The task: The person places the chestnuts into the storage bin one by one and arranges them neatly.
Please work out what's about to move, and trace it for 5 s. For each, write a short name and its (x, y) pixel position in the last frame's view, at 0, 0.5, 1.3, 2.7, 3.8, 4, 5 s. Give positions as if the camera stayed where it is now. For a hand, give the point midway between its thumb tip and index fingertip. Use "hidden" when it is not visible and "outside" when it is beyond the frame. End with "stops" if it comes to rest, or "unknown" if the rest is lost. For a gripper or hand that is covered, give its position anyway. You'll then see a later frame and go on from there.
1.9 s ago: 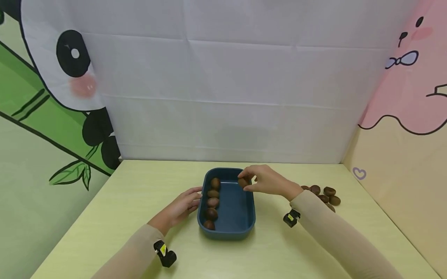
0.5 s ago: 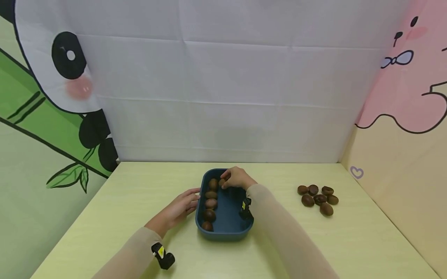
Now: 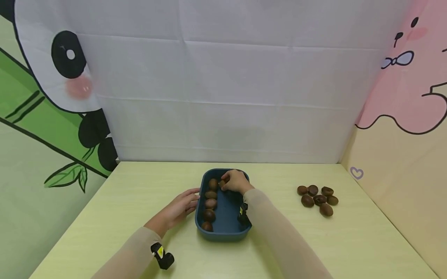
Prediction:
brown chestnut: (326, 209) (326, 209) (326, 209) (326, 210) (298, 189) (282, 182) (226, 181)
right hand: (215, 183) (217, 178) (237, 179) (315, 208) (287, 188) (273, 182) (219, 181)

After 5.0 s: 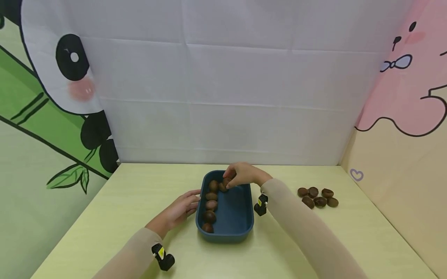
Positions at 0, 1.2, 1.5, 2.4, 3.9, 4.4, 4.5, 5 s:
brown chestnut: (228, 182) (224, 194) stops
brown chestnut: (308, 202) (308, 202) (308, 202) (308, 202) (306, 203) (304, 203) (302, 202) (277, 186)
right hand: (220, 182) (216, 194) (218, 190) (266, 188) (297, 204) (295, 203) (293, 202) (269, 187)

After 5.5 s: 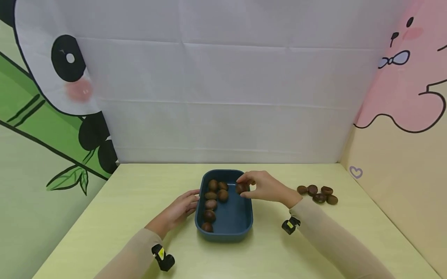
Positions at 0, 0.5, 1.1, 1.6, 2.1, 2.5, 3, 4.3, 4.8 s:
brown chestnut: (242, 188) (227, 203) (223, 206) stops
right hand: (234, 189) (218, 204) (216, 207) (218, 202) (244, 189) (278, 187) (310, 198) stops

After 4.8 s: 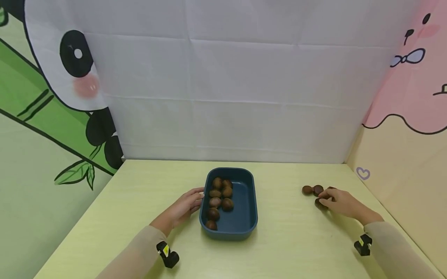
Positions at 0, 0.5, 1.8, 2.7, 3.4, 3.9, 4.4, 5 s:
brown chestnut: (321, 203) (320, 203) (249, 195) (226, 214) stops
right hand: (312, 199) (311, 204) (239, 195) (219, 215) (223, 211) (253, 193) (298, 192) (325, 199)

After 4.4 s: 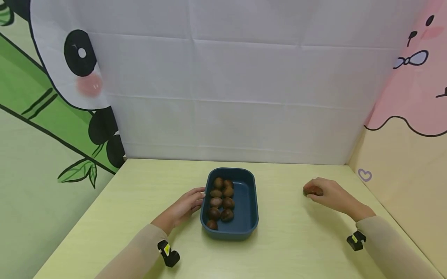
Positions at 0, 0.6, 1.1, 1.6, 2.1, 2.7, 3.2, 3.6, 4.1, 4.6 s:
brown chestnut: (339, 202) (339, 202) (340, 203) (335, 198) (305, 192) (261, 197) (235, 216) (226, 225) stops
right hand: (299, 193) (326, 200) (329, 202) (323, 198) (295, 194) (251, 199) (226, 216) (218, 226) (218, 227) (220, 221)

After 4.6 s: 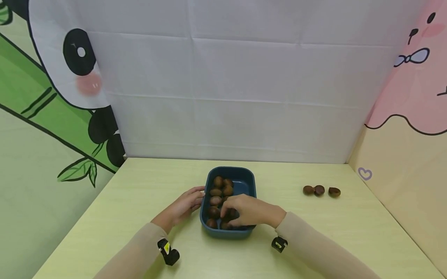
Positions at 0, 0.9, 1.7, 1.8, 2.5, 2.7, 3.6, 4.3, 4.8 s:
brown chestnut: (308, 190) hidden (308, 190) (308, 190) (306, 188) (304, 185) (270, 180) (242, 193) (239, 197)
right hand: (220, 220) (274, 186) (298, 188) (298, 189) (296, 187) (293, 184) (261, 182) (233, 194) (231, 198)

